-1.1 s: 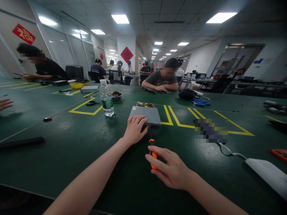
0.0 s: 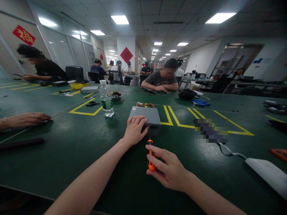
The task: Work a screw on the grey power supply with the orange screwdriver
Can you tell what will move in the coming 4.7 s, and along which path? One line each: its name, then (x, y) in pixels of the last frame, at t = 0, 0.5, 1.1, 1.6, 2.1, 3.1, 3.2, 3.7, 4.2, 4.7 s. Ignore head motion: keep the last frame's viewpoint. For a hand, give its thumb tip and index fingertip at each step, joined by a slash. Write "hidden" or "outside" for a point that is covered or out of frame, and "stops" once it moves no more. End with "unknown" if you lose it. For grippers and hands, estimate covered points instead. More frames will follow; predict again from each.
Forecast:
orange and black screwdriver: (151, 153) (150, 153) (153, 152) (153, 152) (154, 152) (153, 151) (153, 151) (154, 152) (155, 151) (158, 150)
right hand: (150, 171)/(146, 158) (149, 172)/(145, 159) (151, 170)/(150, 157) (151, 171)/(150, 157) (151, 170)/(149, 156) (152, 169)/(149, 155) (153, 170)/(151, 154) (153, 170)/(152, 154) (153, 168)/(152, 154) (156, 154)/(152, 149)

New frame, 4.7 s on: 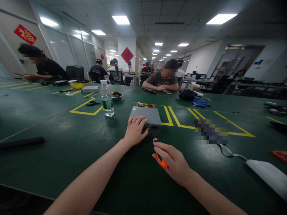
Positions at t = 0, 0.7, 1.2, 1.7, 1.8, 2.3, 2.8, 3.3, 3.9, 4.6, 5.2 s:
orange and black screwdriver: (159, 151) (157, 151) (166, 154) (167, 152) (167, 152) (165, 152) stops
right hand: (156, 155)/(153, 150) (157, 157)/(151, 152) (164, 158)/(159, 155) (165, 156)/(161, 154) (165, 156)/(162, 154) (165, 166)/(160, 153) (165, 167)/(160, 154) (162, 169)/(157, 156) (164, 167)/(160, 158) (165, 166)/(164, 159) (163, 169)/(162, 160)

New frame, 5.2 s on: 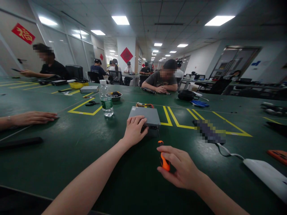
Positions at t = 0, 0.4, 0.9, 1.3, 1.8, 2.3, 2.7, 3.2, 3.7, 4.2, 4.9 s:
right hand: (161, 168)/(161, 159) (159, 170)/(156, 157) (158, 172)/(154, 158) (158, 171)/(153, 157) (163, 158)/(164, 159) (163, 162)/(157, 153) (162, 162)/(163, 158) (161, 160)/(161, 155) (161, 163)/(161, 157) (162, 163)/(161, 157) (160, 167)/(162, 156)

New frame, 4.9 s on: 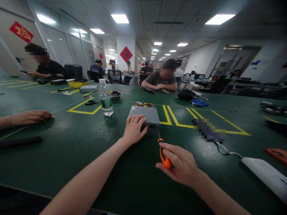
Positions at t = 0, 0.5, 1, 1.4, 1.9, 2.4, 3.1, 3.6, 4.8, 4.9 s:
orange and black screwdriver: (163, 151) (166, 151) (165, 151) (166, 151) (158, 152) (157, 151) (151, 150) (150, 151) stops
right hand: (159, 165)/(161, 154) (159, 162)/(160, 153) (160, 159)/(161, 151) (161, 151)/(162, 150) (155, 155)/(153, 152) (154, 156)/(150, 153) (152, 169)/(146, 151) (148, 170)/(146, 155) (148, 170)/(141, 158) (146, 169)/(144, 158)

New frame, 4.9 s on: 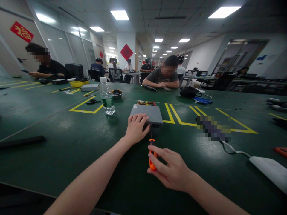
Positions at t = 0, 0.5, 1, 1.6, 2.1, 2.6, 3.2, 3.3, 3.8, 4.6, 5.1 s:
orange and black screwdriver: (152, 152) (155, 151) (154, 151) (154, 152) (154, 152) (153, 152) (153, 151) (153, 151) (155, 151) (168, 151) (166, 151)
right hand: (151, 169)/(148, 158) (154, 168)/(152, 157) (152, 169)/(151, 158) (152, 171)/(151, 156) (151, 172)/(152, 157) (150, 174)/(150, 157) (152, 172)/(151, 154) (153, 170)/(148, 154) (156, 169)/(150, 152) (168, 164)/(164, 154) (169, 167)/(162, 152)

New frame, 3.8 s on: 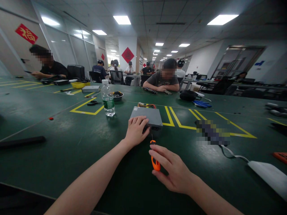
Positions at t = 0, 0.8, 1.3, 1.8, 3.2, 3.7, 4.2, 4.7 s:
orange and black screwdriver: (154, 153) (167, 154) (166, 153) (165, 154) stops
right hand: (155, 171)/(150, 155) (167, 166)/(164, 156) (168, 170)/(162, 155) (164, 171)/(163, 157) (164, 171)/(161, 162) (162, 172)/(162, 163) (162, 173)/(159, 164) (160, 172)/(162, 165)

